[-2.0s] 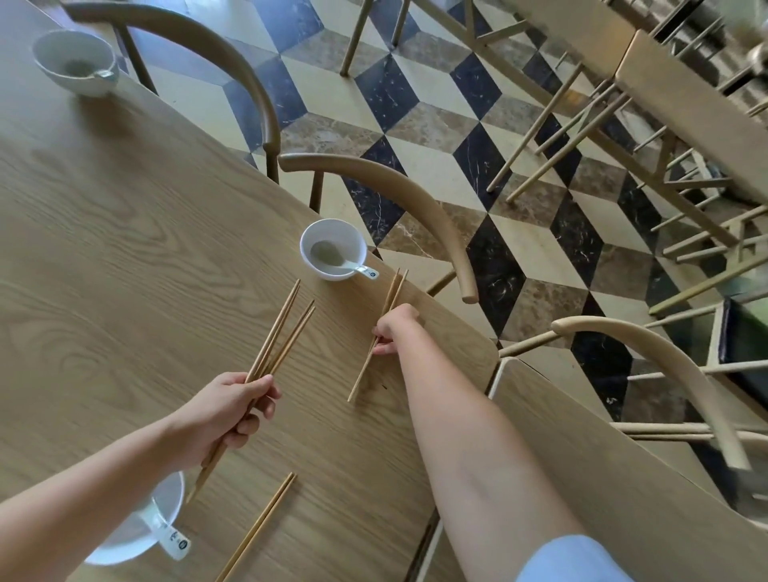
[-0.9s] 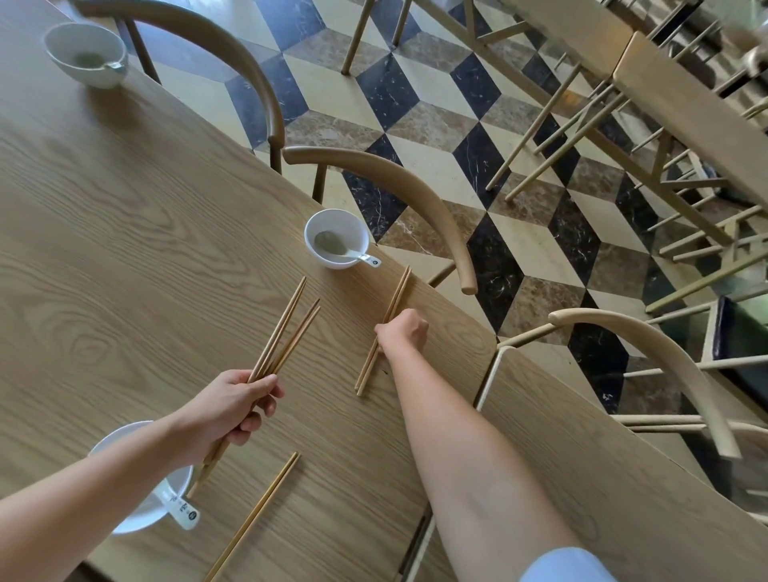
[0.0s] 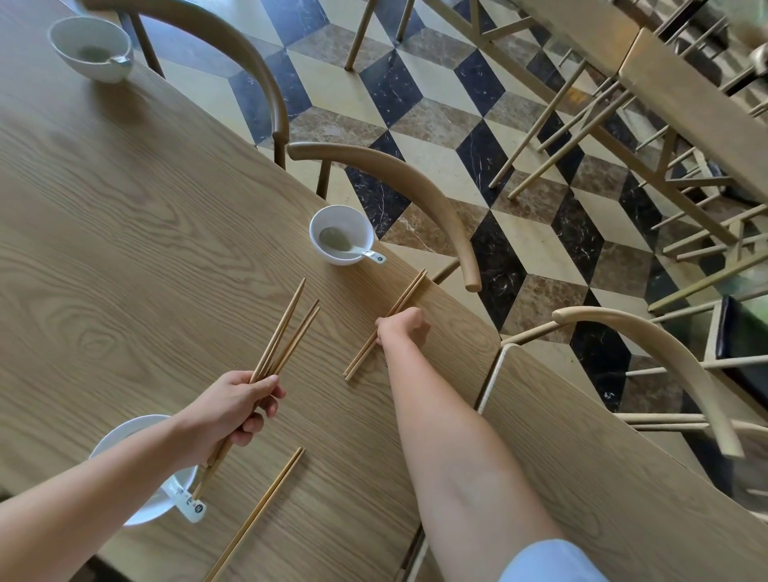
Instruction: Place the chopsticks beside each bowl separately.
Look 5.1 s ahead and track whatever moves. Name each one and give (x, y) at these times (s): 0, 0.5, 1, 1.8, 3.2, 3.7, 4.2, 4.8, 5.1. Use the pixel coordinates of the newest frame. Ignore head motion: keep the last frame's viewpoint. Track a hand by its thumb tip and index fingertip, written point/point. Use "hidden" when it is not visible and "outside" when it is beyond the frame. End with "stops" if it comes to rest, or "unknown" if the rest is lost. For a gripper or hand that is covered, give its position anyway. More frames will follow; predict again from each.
pair of wooden chopsticks: (256, 383) (253, 382) (257, 386) (159, 530) outside outside outside outside outside
left hand: (279, 376)/(285, 395) (278, 376)/(284, 394) (282, 381)/(287, 400) (188, 521)/(184, 569) outside outside outside outside outside
right hand: (372, 328)/(385, 326) (386, 331)/(390, 328) (373, 331)/(385, 332) (287, 513)/(279, 515) outside outside outside outside outside

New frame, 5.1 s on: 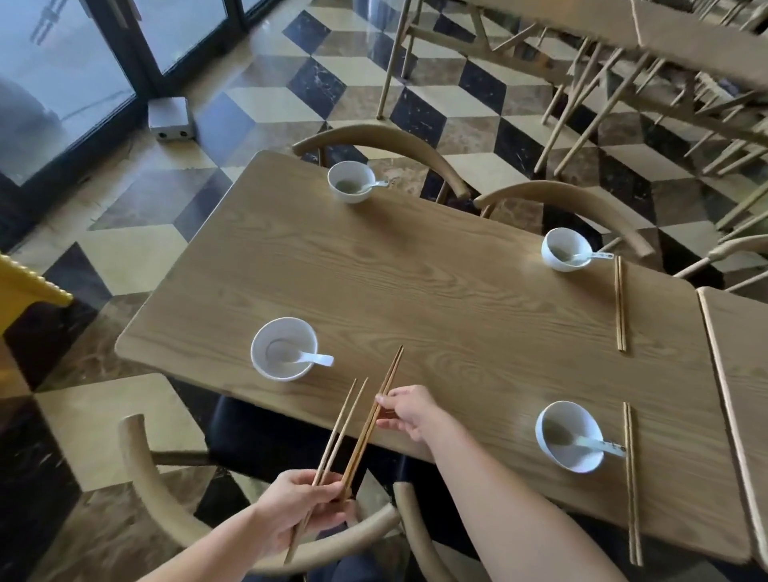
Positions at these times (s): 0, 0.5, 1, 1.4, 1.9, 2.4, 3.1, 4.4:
pair of wooden chopsticks: (372, 420) (366, 388) (363, 389) (356, 391) (347, 391) (347, 390) (349, 394) (353, 387)
pair of wooden chopsticks: (324, 470) (282, 471) (261, 469) (245, 462) (223, 459) (216, 460) (208, 451) (231, 404)
left hand: (342, 496)/(344, 491) (297, 489)/(302, 488) (267, 493)/(276, 492) (264, 482)/(272, 487) (239, 482)/(256, 486) (232, 479)/(246, 483) (217, 446)/(235, 471) (224, 417)/(225, 449)
right hand: (376, 404)/(384, 400) (361, 368)/(369, 367) (355, 377)/(365, 381) (352, 382)/(360, 384) (344, 382)/(352, 381) (343, 384)/(348, 382) (345, 389)/(352, 389) (348, 387)/(350, 397)

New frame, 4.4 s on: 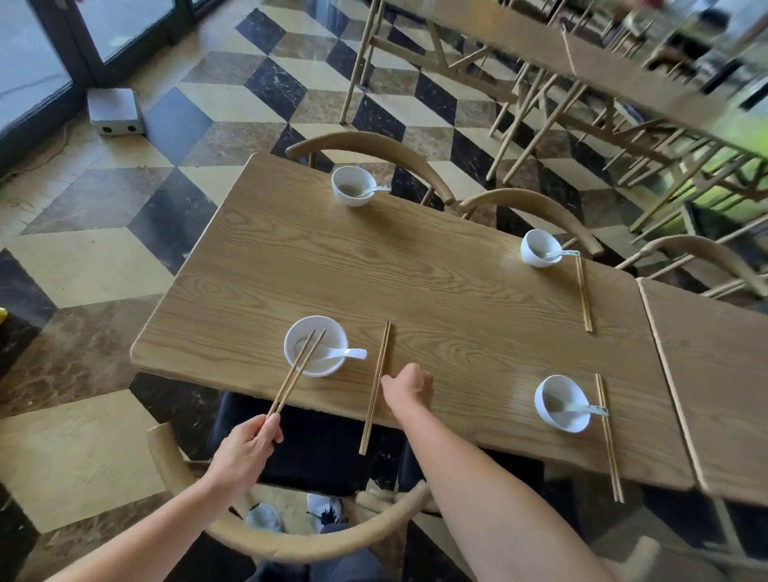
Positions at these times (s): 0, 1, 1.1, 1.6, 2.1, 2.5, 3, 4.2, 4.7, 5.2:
pair of wooden chopsticks: (281, 400) (339, 425) (341, 423) (407, 375) (446, 330) (422, 289) (405, 258) (404, 240) stops
left hand: (276, 412)/(279, 443) (348, 418)/(344, 454) (351, 417)/(349, 452) (401, 403)/(403, 416) (445, 356)/(448, 368) (426, 313)/(430, 324) (411, 270)/(403, 285) (340, 258)/(321, 238) stops
right hand: (387, 376)/(391, 385) (347, 404)/(349, 415) (351, 403)/(353, 413) (413, 357)/(418, 366) (445, 313)/(446, 317) (427, 280)/(427, 282) (395, 252)/(407, 255) (406, 229)/(408, 229) stops

